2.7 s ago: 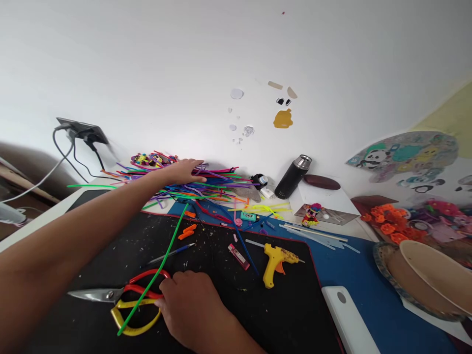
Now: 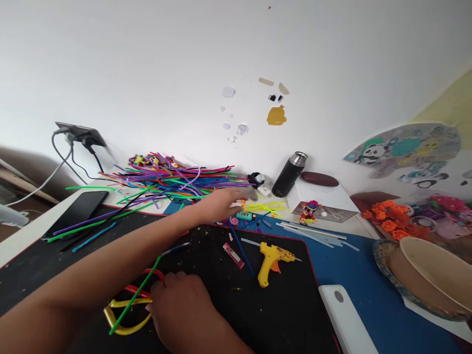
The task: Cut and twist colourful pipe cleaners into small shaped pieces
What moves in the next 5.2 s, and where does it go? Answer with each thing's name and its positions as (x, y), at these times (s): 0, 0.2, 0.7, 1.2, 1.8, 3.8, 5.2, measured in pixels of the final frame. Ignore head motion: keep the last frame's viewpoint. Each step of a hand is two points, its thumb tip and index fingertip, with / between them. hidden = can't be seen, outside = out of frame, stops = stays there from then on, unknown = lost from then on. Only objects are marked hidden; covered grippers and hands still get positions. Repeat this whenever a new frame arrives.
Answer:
long green pipe cleaner: (146, 280) (146, 280) (145, 257) hidden hidden hidden hidden
left hand: (243, 207)/(250, 201) (191, 204)/(188, 206) (163, 240)/(154, 246) unknown

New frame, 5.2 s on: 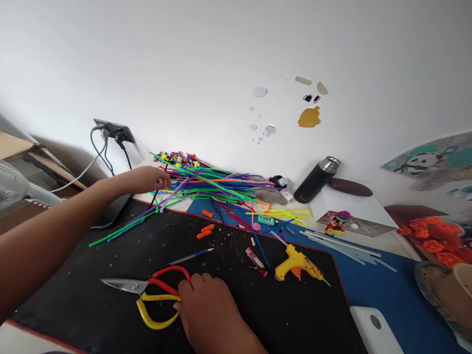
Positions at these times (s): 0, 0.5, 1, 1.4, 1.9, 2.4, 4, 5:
black pipe cleaner: (157, 190) (149, 190) (188, 185) (225, 181) (218, 192) (217, 190) hidden hidden
short yellow pipe cleaner: hidden hidden hidden (227, 151) (231, 143) (296, 206) hidden hidden

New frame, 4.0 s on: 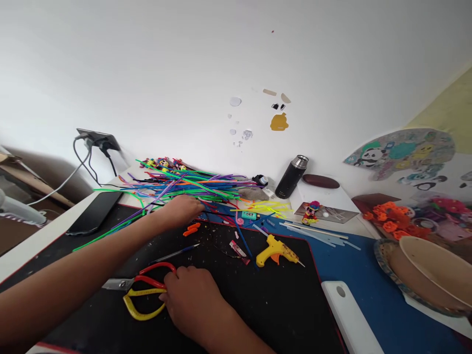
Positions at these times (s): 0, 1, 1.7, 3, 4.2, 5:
black pipe cleaner: hidden hidden (203, 167) (215, 228) stops

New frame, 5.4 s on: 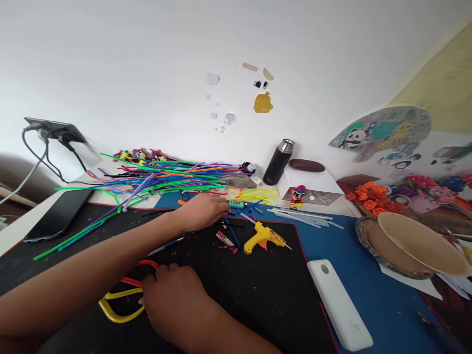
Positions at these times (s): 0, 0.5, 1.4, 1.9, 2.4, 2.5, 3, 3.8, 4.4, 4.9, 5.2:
black pipe cleaner: (225, 222) (225, 220) (252, 181) (248, 187) stops
lilac pipe cleaner: (138, 189) (138, 189) (138, 189) (138, 189) (138, 189) (138, 189) (134, 187) (122, 179) (162, 156) (54, 132) (181, 135)
left hand: (226, 213)/(227, 215) (213, 225)/(217, 218) (246, 182)/(241, 184) (231, 184)/(235, 175) (139, 200)/(134, 193) (138, 202)/(133, 197) (125, 193)/(125, 197) (125, 185)/(133, 193) (155, 164)/(150, 167) (88, 155)/(90, 157) (177, 155)/(175, 154)

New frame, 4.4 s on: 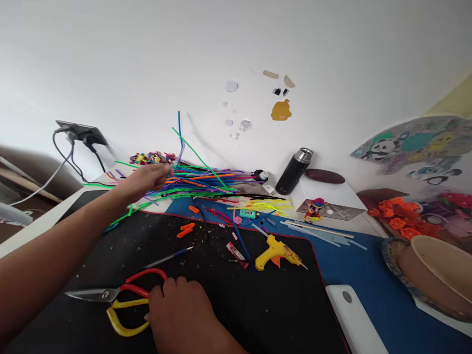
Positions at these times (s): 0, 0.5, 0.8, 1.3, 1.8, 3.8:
lilac pipe cleaner: (177, 161) (80, 136) (196, 140) (221, 157) (225, 156) (214, 181)
left hand: (170, 169)/(165, 171) (108, 158)/(109, 160) (191, 161)/(189, 159) (214, 165)/(209, 167) (215, 164)/(212, 162) (190, 176)/(183, 178)

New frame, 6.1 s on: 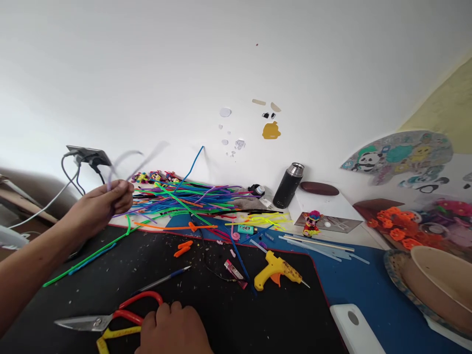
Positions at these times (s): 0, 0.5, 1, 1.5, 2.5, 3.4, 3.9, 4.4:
lilac pipe cleaner: (118, 163) (203, 192) (195, 158) (196, 196) hidden (258, 219) (264, 236) (264, 236)
left hand: (139, 183)/(131, 198) (199, 195)/(192, 195) (199, 168)/(198, 176) (189, 200)/(184, 208) unknown

